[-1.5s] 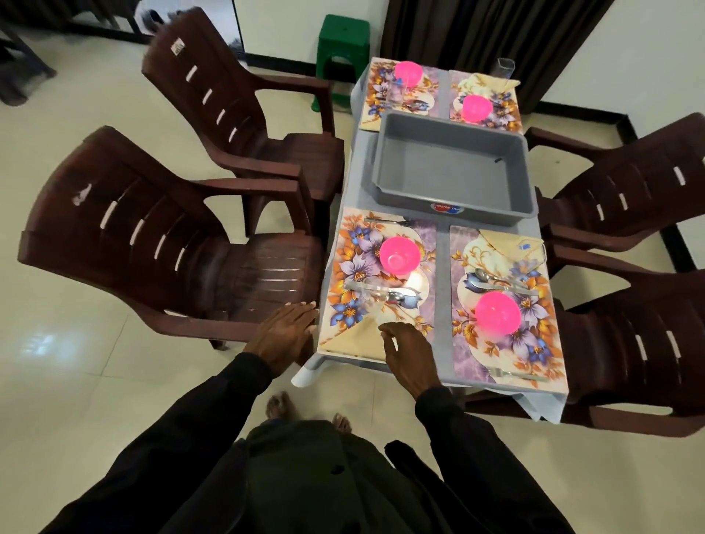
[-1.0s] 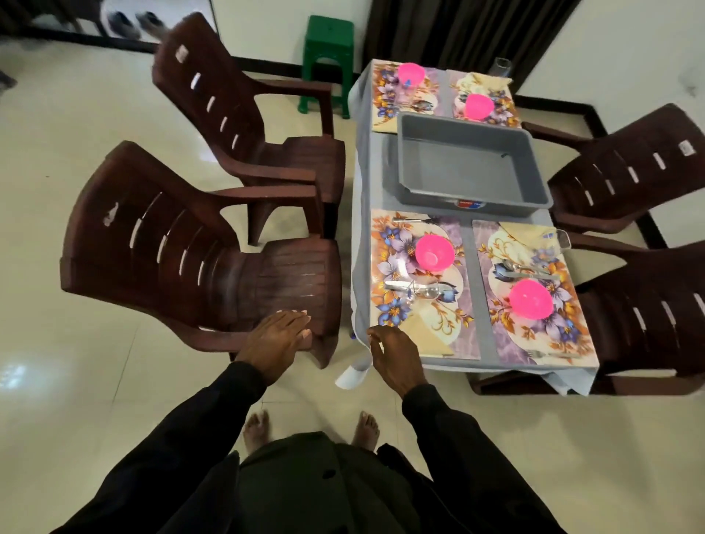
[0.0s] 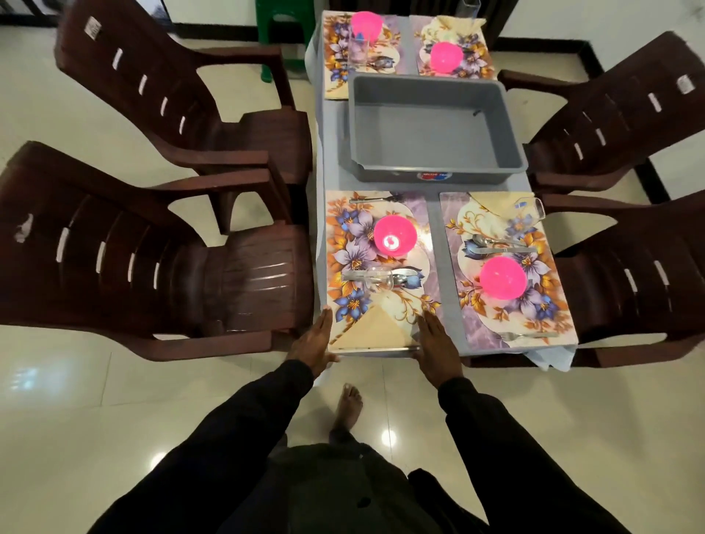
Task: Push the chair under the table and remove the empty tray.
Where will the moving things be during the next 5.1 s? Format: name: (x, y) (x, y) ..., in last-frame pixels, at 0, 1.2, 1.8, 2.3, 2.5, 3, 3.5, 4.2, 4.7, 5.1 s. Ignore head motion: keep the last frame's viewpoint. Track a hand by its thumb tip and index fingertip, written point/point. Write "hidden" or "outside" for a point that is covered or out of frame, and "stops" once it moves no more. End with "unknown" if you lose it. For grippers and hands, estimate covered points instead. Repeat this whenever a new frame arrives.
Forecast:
left hand: (339, 359)/(329, 308) (345, 356)/(333, 309) (205, 359)/(202, 347) outside outside outside outside (20, 49)/(49, 34) (52, 61)/(83, 47) (49, 61)/(86, 48)
right hand: (411, 357)/(419, 321) (418, 353)/(421, 327) (271, 342)/(273, 337) outside/(21, 322) outside outside outside/(19, 157) outside/(21, 196) (1, 186)/(28, 196) outside/(27, 195)

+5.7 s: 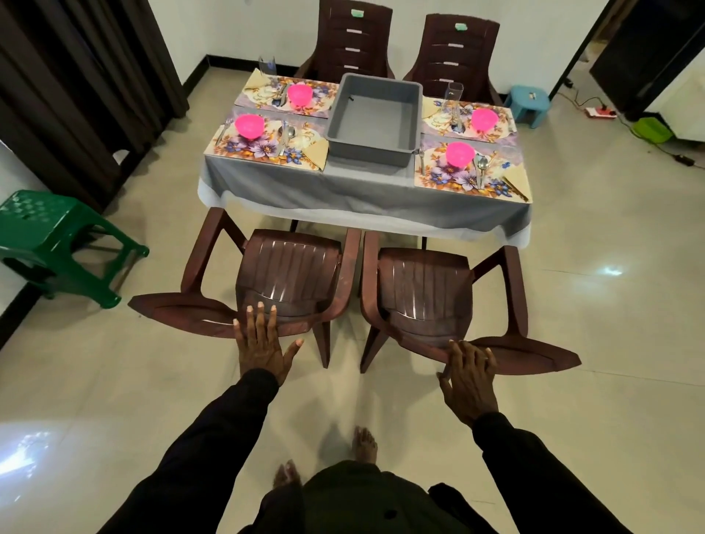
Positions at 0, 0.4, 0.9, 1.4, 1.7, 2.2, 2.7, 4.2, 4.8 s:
left hand: (299, 336)/(271, 312) (284, 342)/(264, 315) (168, 330)/(160, 310) (83, 276)/(85, 264) (61, 228)/(67, 223) (65, 167)/(81, 168) (101, 128)/(115, 129) (240, 22)/(252, 31) (334, 39)/(340, 42)
right hand: (441, 376)/(455, 357) (398, 357)/(414, 336) (218, 317)/(232, 309) (120, 260)/(134, 256) (96, 220)/(114, 221) (103, 169)/(121, 175) (129, 131)/(146, 141) (243, 43)/(258, 55) (335, 84)/(343, 91)

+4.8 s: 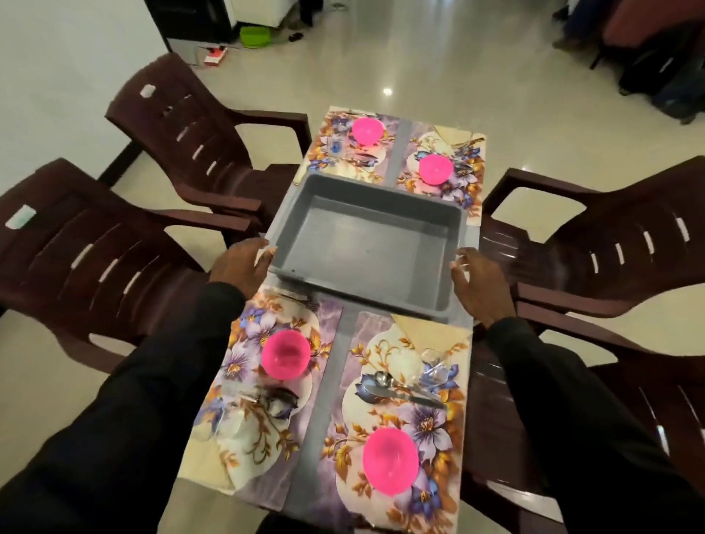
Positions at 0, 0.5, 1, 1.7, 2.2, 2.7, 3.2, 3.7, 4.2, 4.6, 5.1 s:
gray plastic tray: (367, 244) (368, 246) (366, 237) (241, 236) (16, 501) outside outside outside outside outside outside
left hand: (269, 254)/(265, 247) (291, 217)/(279, 234) (284, 196)/(286, 206) (30, 215)/(50, 236) outside unknown
right hand: (454, 265)/(458, 256) (459, 252)/(464, 260) (461, 239)/(460, 241) (369, 184)/(378, 190) (149, 320)/(192, 321) outside outside outside outside outside outside

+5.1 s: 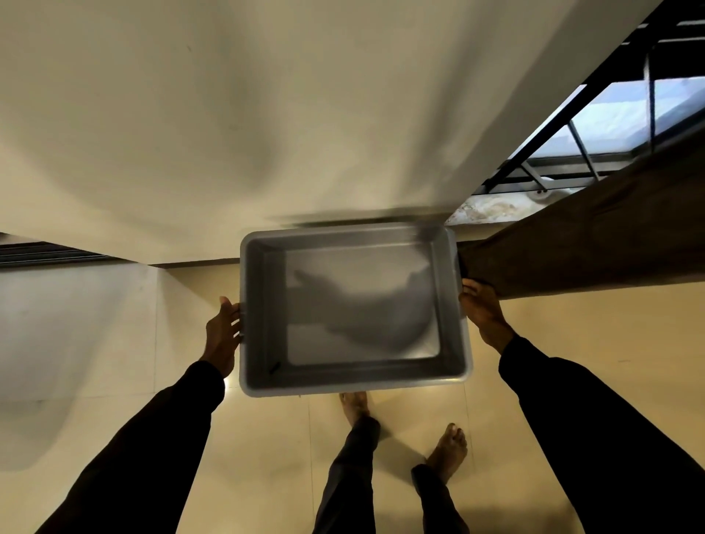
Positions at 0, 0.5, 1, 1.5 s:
left hand: (226, 298)/(250, 307) (228, 291)/(251, 300) (231, 288)/(254, 300) (251, 296)/(259, 316)
right hand: (463, 299)/(461, 287) (453, 288)/(451, 277) (456, 293)/(454, 284) (466, 310)/(467, 302)

